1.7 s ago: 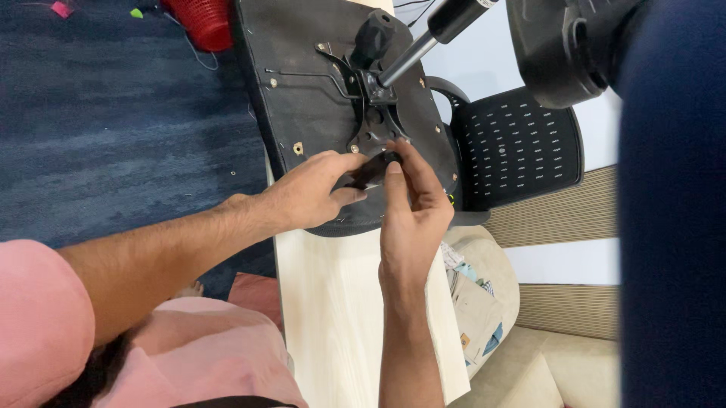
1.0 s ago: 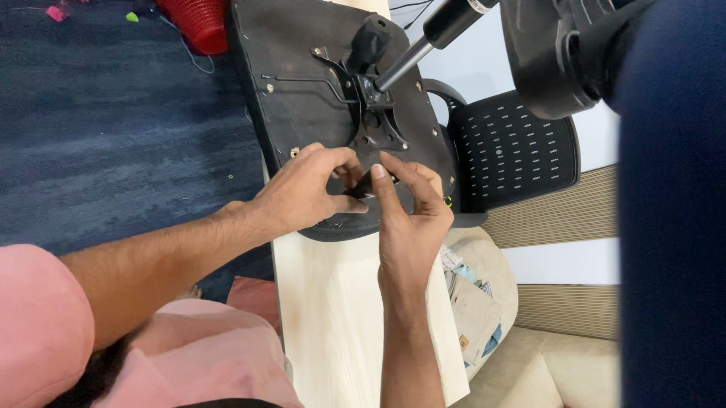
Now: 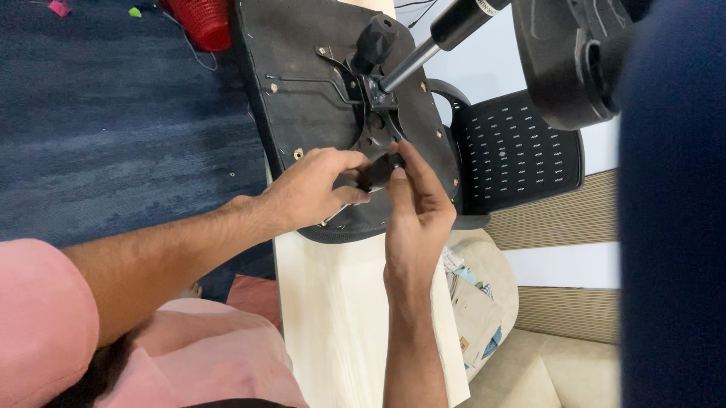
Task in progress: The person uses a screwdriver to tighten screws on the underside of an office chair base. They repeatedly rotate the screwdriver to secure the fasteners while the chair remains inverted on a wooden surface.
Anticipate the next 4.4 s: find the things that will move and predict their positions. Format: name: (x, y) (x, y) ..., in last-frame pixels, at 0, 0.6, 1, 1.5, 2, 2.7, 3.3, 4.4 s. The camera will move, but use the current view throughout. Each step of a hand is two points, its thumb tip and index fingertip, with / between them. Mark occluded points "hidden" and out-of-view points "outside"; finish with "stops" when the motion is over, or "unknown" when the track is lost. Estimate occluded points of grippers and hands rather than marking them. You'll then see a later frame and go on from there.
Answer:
black-handled screwdriver: (370, 177) (369, 190) (371, 176) (369, 183) (366, 190) (361, 192) (367, 200) (372, 200)
left hand: (371, 200)/(373, 176) (380, 213)/(364, 180) (364, 191)/(371, 178) (376, 202)/(380, 184) (376, 213)/(375, 189) (321, 218)/(325, 200) (315, 212)/(325, 204) (318, 218)/(322, 210)
right hand: (393, 166)/(400, 140) (387, 169)/(401, 158) (390, 178)/(395, 146) (382, 179)/(394, 153) (374, 177)/(384, 162) (379, 184)/(391, 155) (380, 194)/(393, 168) (389, 191)/(405, 168)

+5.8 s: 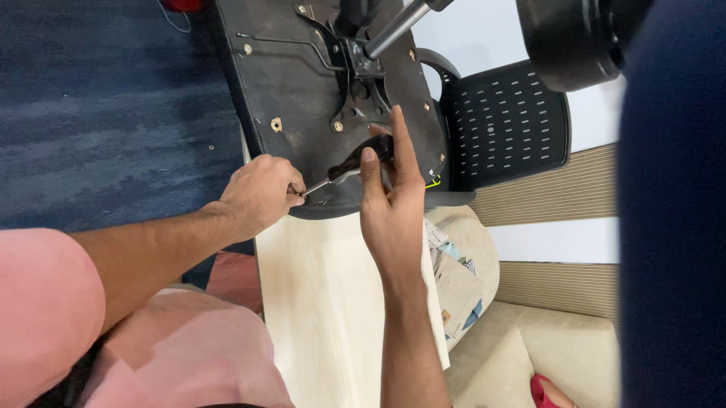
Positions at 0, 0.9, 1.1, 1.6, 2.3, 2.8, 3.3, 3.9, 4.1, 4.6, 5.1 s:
left hand: (300, 200)/(301, 194) (308, 195)/(303, 192) (306, 196)/(306, 194) (311, 190)/(320, 191) (320, 186)/(313, 190) (345, 195)/(332, 168) (350, 183)/(347, 162) (346, 181)/(340, 165) (352, 183)/(333, 164) (349, 173)/(348, 159) (342, 183)/(335, 170)
right hand: (365, 147)/(395, 107) (364, 136)/(375, 118) (360, 150)/(369, 126) (353, 147)/(362, 122) (352, 132)/(384, 136) (349, 136)/(380, 150) (347, 149)/(361, 140) (350, 150)/(360, 125) (346, 153)/(360, 141) (351, 143)/(356, 112) (346, 146)/(350, 113)

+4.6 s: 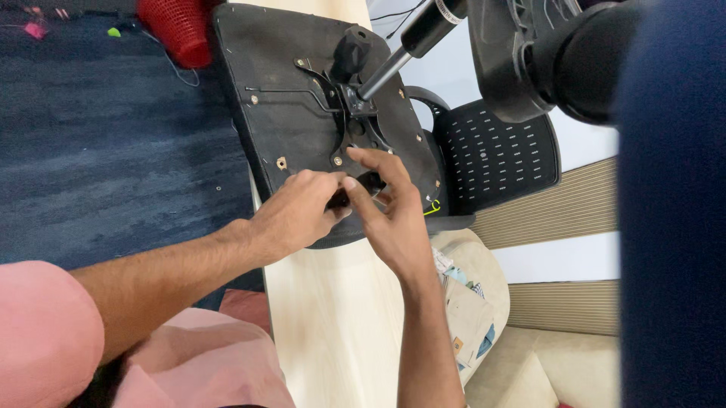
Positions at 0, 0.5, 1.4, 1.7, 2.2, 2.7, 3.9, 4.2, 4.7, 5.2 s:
black-handled screwdriver: (341, 196) (339, 198) (340, 204) (340, 195) (340, 200) (334, 198) (337, 202) stops
left hand: (348, 208)/(347, 195) (343, 217)/(336, 206) (354, 223)/(347, 202) (343, 215)/(345, 198) (355, 216)/(347, 189) (339, 209)/(340, 198) (339, 216)/(334, 207) (342, 223)/(334, 208) (340, 221)/(328, 207) (346, 219)/(337, 201)
right hand: (348, 182)/(352, 155) (344, 186)/(346, 157) (341, 197)/(354, 175) (348, 193)/(351, 161) (341, 187)/(353, 177) (336, 191)/(348, 164) (333, 188)/(343, 168) (335, 186)/(343, 181) (328, 189)/(347, 180) (339, 187)/(350, 173)

